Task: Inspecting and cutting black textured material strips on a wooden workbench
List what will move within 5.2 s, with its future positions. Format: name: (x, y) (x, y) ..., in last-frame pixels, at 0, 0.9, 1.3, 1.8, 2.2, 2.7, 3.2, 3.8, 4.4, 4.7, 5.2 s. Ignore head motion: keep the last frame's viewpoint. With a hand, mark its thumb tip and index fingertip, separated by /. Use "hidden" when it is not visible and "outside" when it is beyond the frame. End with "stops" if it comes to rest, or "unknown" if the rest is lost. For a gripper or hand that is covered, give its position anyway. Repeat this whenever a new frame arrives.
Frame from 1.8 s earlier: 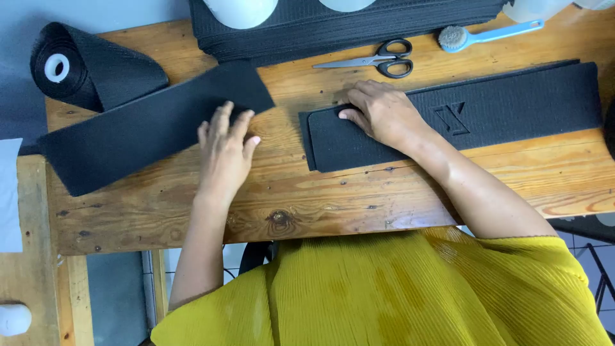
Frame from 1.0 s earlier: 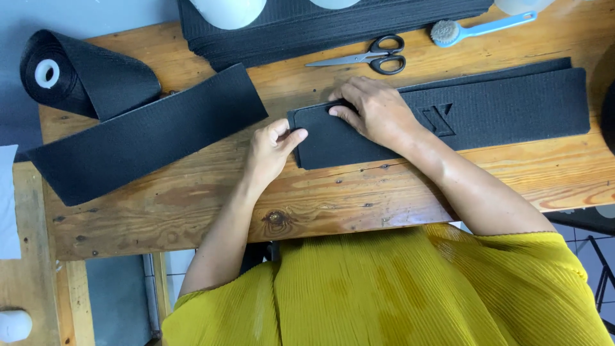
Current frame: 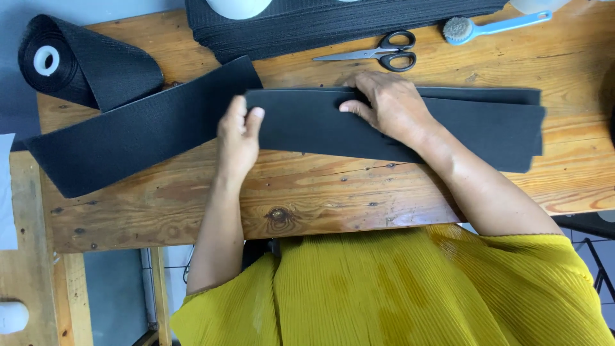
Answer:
stacked black strips with cut-out logo: (394, 125) (346, 123) (346, 120) (332, 128) (329, 132) (371, 106) (389, 96) (378, 101) (305, 111) stops
left hand: (258, 112)/(248, 102) (209, 123)/(206, 115) (215, 121)/(211, 114) (200, 131)/(189, 113) (201, 139)/(183, 119) (228, 136)/(219, 126) (245, 136)/(238, 136) (234, 134)/(219, 151) (159, 148)/(158, 160) (157, 144)/(158, 154) (161, 142)/(156, 162)
right hand: (340, 106)/(351, 90) (353, 102)/(361, 100) (356, 95)/(363, 94) (349, 101)/(360, 99) (349, 104)/(353, 101) (407, 74)/(399, 70) (433, 71)/(433, 61) (436, 79)/(450, 75) (449, 80)/(453, 69) (451, 77)/(466, 73) (453, 76)/(463, 76)

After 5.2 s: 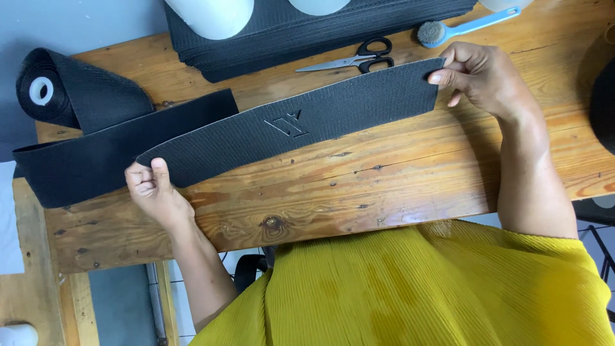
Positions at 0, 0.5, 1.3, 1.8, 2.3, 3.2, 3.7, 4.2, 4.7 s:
stacked black strips with cut-out logo: (292, 123) (295, 124) (312, 132) (324, 127) (343, 115) (358, 109) (359, 109) (365, 110) (364, 107)
left hand: (155, 160)/(152, 179) (163, 160)/(154, 165) (178, 171)/(165, 174) (189, 162)/(180, 159) (203, 145)/(199, 142) (218, 147)/(211, 140) (220, 146)/(214, 140) (234, 143)/(229, 143) (229, 143)/(223, 142)
right hand: (429, 77)/(439, 77) (432, 76)/(443, 75) (445, 81)/(454, 80) (453, 77)/(468, 79) (473, 67)/(490, 65) (485, 55)/(501, 58) (486, 52)/(501, 55) (488, 47)/(501, 50) (490, 46)/(503, 47)

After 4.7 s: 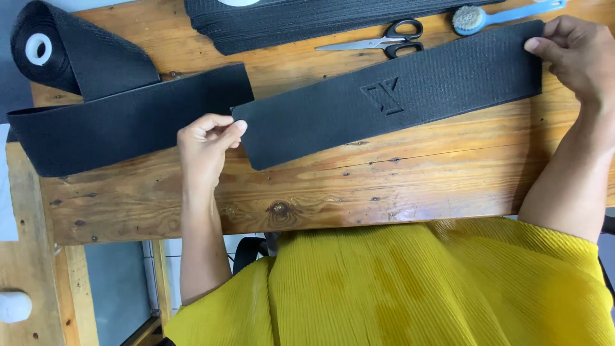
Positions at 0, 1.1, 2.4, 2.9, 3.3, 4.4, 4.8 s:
stacked black strips with cut-out logo: (388, 96) (323, 128) (298, 138) (338, 114) (346, 116) (282, 152) (276, 152)
left hand: (243, 123)/(236, 122) (184, 157)/(177, 154) (270, 125)/(269, 112) (217, 151)/(201, 144) (219, 153)/(203, 158) (157, 166)/(141, 156) (159, 164)/(144, 157)
right hand: (527, 40)/(542, 43) (455, 79)/(473, 90) (420, 84)/(434, 92) (492, 48)/(510, 57) (506, 59)/(509, 50) (418, 116)/(420, 114) (399, 114)/(400, 106)

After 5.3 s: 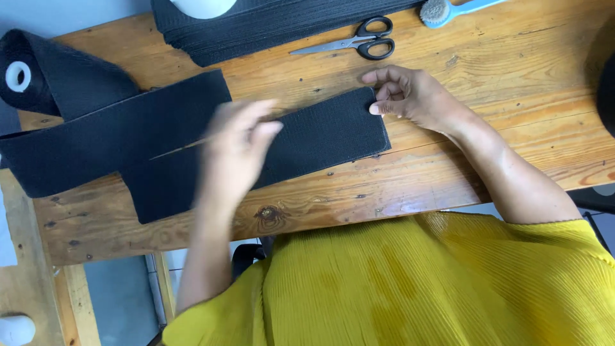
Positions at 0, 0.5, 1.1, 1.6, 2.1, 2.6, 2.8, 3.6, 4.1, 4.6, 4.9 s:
stacked black strips with cut-out logo: (259, 154) (253, 160) (254, 159) (254, 161) (255, 160) (284, 155) (332, 132) (379, 92) stops
left hand: (273, 124)/(271, 105) (362, 103)/(355, 100) (358, 101)/(355, 99) (360, 101)/(353, 96) (359, 104)/(352, 96) (346, 123)/(336, 95) (292, 152)/(283, 123) (235, 135)/(229, 127) (233, 136)/(227, 123) (229, 135)/(227, 126) (230, 134)/(229, 130)
right hand: (373, 109)/(364, 83) (364, 122)/(359, 77) (369, 131)/(378, 135) (371, 131)/(378, 134) (372, 132)/(376, 132) (391, 103)/(421, 105) (458, 67)/(482, 73) (517, 40)/(538, 43) (520, 40)/(543, 39) stops

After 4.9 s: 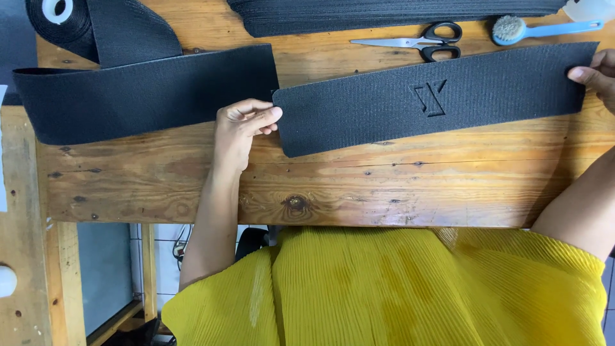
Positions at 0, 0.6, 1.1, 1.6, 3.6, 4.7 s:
stacked black strips with cut-out logo: (433, 98) (435, 95) (435, 96) (436, 96) (436, 87) (324, 136)
left hand: (279, 112)/(277, 107) (284, 113)/(279, 111) (286, 115)/(277, 120) (286, 119)/(279, 122) (282, 107)/(278, 105) (176, 152)/(173, 152)
right hand: (574, 71)/(593, 72) (574, 63)/(582, 61) (574, 61)/(592, 62) (577, 59)/(591, 62) (589, 41)/(597, 45) (458, 112)/(471, 122)

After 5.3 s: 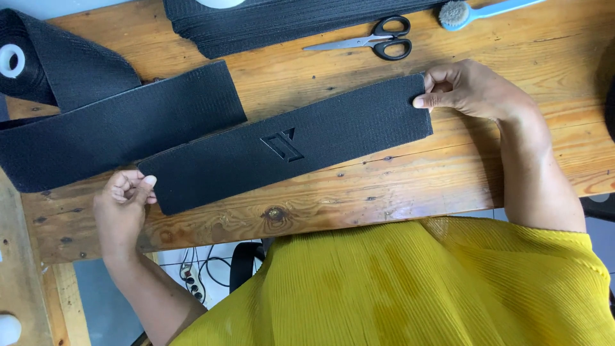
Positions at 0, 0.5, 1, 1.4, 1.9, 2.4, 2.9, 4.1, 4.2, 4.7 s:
stacked black strips with cut-out logo: (288, 143) (287, 143) (263, 152) (258, 151) (248, 155) (245, 156) (244, 158) stops
left hand: (151, 178)/(148, 177) (148, 180)/(144, 179) (126, 181)/(117, 176) (270, 115)/(270, 99) (365, 106)/(361, 103) (362, 109)/(355, 97) (362, 108)/(359, 102) (366, 105)/(357, 95) (364, 103)/(356, 93) (356, 100)/(347, 90)
right hand: (416, 104)/(438, 103) (417, 101)/(430, 101) (386, 119)/(406, 121) (382, 122)/(389, 122) (371, 128)/(379, 125) (475, 166)/(443, 156) (434, 207)/(420, 196) (369, 111)/(375, 113) (367, 116)/(376, 116) (365, 122)/(382, 121)

